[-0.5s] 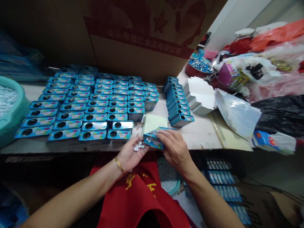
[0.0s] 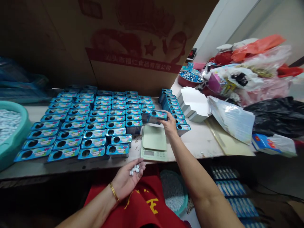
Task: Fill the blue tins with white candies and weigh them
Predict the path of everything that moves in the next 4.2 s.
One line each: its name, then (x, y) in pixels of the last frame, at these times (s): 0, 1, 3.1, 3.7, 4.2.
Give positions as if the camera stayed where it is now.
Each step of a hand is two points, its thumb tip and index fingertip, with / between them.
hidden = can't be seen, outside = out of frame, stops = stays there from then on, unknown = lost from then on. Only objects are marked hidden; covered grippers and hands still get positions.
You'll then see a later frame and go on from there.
blue candy tin: (158, 117) (150, 119) stops
blue candy tin: (183, 129) (179, 129) (173, 137) (163, 144) (161, 145)
handful of white candies: (135, 170) hidden (150, 176) (148, 154) (147, 154)
left hand: (138, 161)/(141, 159) (148, 149)/(148, 147) (155, 166)/(160, 167) (148, 146)/(153, 144) (150, 145)/(155, 144)
right hand: (160, 119)/(162, 111) (183, 132)/(183, 131) unknown

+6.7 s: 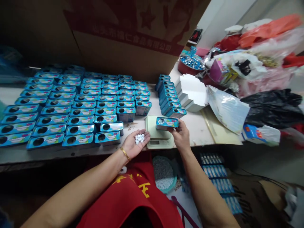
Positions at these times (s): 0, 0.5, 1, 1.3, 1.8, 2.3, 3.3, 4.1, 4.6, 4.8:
blue candy tin: (167, 124) (167, 124) (167, 124) (167, 124) (165, 124) (155, 129) (166, 124) (166, 124) (163, 125) (156, 131)
handful of white candies: (140, 138) (135, 151) (144, 167) (144, 169) (140, 143) (140, 141) (136, 155) (141, 168) (139, 146) (139, 142)
left hand: (141, 132)/(144, 130) (137, 145)/(141, 142) (149, 160)/(153, 160) (148, 163)/(151, 162) (141, 136)/(146, 135) (143, 130)/(148, 129) (139, 148)/(142, 145) (145, 159)/(149, 159) (140, 138)/(145, 136) (139, 134)/(143, 132)
right hand: (170, 128)/(173, 119) (188, 134)/(192, 127) (156, 169)/(152, 160) (150, 173)/(147, 161) (168, 128)/(173, 119) (153, 144)/(144, 139) (179, 140)/(183, 132) (153, 169)/(147, 163) (166, 130)/(170, 120) (165, 137)/(162, 127)

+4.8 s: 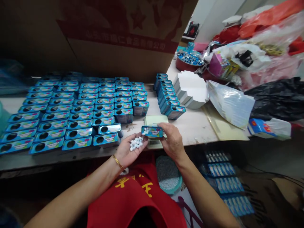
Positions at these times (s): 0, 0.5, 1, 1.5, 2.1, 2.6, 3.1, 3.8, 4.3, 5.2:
blue candy tin: (152, 132) (136, 124) (125, 122) stops
blue candy tin: (176, 112) (176, 112) (176, 112) (182, 115) (162, 126) (162, 126) (162, 126) (163, 126) (156, 129) (162, 125)
handful of white candies: (136, 143) (127, 154) (127, 157) (130, 160) (135, 166) (135, 166) (134, 168) (137, 150) (140, 140) (134, 143)
left hand: (137, 135)/(140, 133) (130, 147)/(133, 145) (130, 150)/(132, 148) (133, 153)/(135, 151) (140, 158)/(143, 154) (140, 159)/(143, 158) (140, 159)/(141, 159) (138, 143)/(142, 140) (141, 132)/(143, 130) (135, 136)/(137, 133)
right hand: (162, 137)/(158, 127) (141, 127)/(142, 118) (177, 112)/(178, 106) (185, 118)/(187, 112) (144, 168)/(140, 160) (141, 168)/(140, 163) (141, 168)/(139, 165) (167, 130)/(170, 120) (153, 140)/(144, 136) (164, 127)/(166, 118)

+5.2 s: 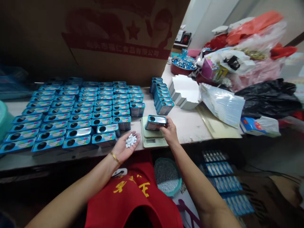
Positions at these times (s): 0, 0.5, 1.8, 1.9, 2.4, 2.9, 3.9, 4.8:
blue candy tin: (156, 122) (157, 120) (157, 120) (157, 120) (157, 120) (154, 123) (126, 127) (126, 127)
blue candy tin: (166, 108) (166, 108) (166, 108) (166, 108) (166, 108) (166, 108) (165, 108) (158, 123)
handful of white candies: (131, 141) (133, 164) (134, 165) (134, 165) (134, 165) (132, 167) (128, 164) (132, 166)
left hand: (132, 134)/(134, 132) (138, 156)/(141, 153) (137, 157)/(141, 157) (137, 157)/(141, 157) (137, 157)/(141, 157) (134, 159)/(138, 159) (131, 155)/(135, 155) (134, 158)/(138, 157)
right hand: (158, 125)/(160, 117) (141, 167)/(136, 155) (156, 119)/(153, 116) (159, 118)/(154, 115) (174, 131)/(176, 123) (159, 125)/(156, 116) (168, 109)/(169, 103) (153, 153)/(149, 147)

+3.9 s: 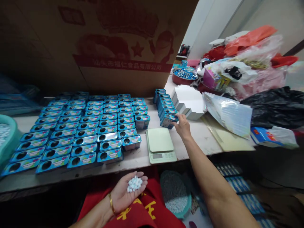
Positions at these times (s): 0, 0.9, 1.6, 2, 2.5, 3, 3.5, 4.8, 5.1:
blue candy tin: (170, 120) (165, 138) stops
handful of white candies: (134, 184) (138, 187) (137, 189) (143, 173) (144, 161) (140, 180) (141, 188) (139, 177) (137, 177)
left hand: (137, 173)/(141, 174) (141, 177)/(145, 176) (142, 177)/(143, 180) (146, 164)/(148, 163) (146, 153)/(150, 150) (145, 169)/(148, 169) (147, 177)/(150, 178) (143, 167)/(149, 165) (141, 168)/(144, 166)
right hand: (173, 121)/(174, 115) (162, 174)/(157, 166) (145, 191)/(142, 191) (151, 171)/(146, 168) (162, 133)/(159, 133) (150, 183)/(145, 175) (150, 193)/(146, 188) (165, 151)/(161, 143) (175, 146)/(178, 133)

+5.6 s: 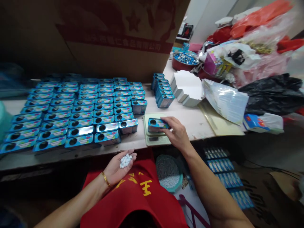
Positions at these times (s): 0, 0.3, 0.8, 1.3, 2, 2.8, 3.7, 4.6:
blue candy tin: (158, 125) (127, 133) stops
blue candy tin: (167, 100) (167, 100) (164, 100) (161, 118) (162, 120) (162, 120) (162, 120) (165, 122)
handful of white candies: (125, 161) (127, 159) (127, 159) (131, 160) (133, 165) (133, 162) (140, 158) hidden
left hand: (129, 153)/(132, 150) (129, 150)/(133, 149) (131, 150)/(133, 149) (135, 153)/(138, 151) (137, 155)/(139, 156) (138, 154)/(138, 157) (143, 151)/(148, 152) outside
right hand: (162, 128)/(160, 118) (133, 138)/(130, 128) (167, 100)/(164, 96) (164, 116)/(161, 115) (139, 167)/(136, 161) (139, 166)/(137, 166) (166, 124)/(163, 122) (162, 125)/(165, 116)

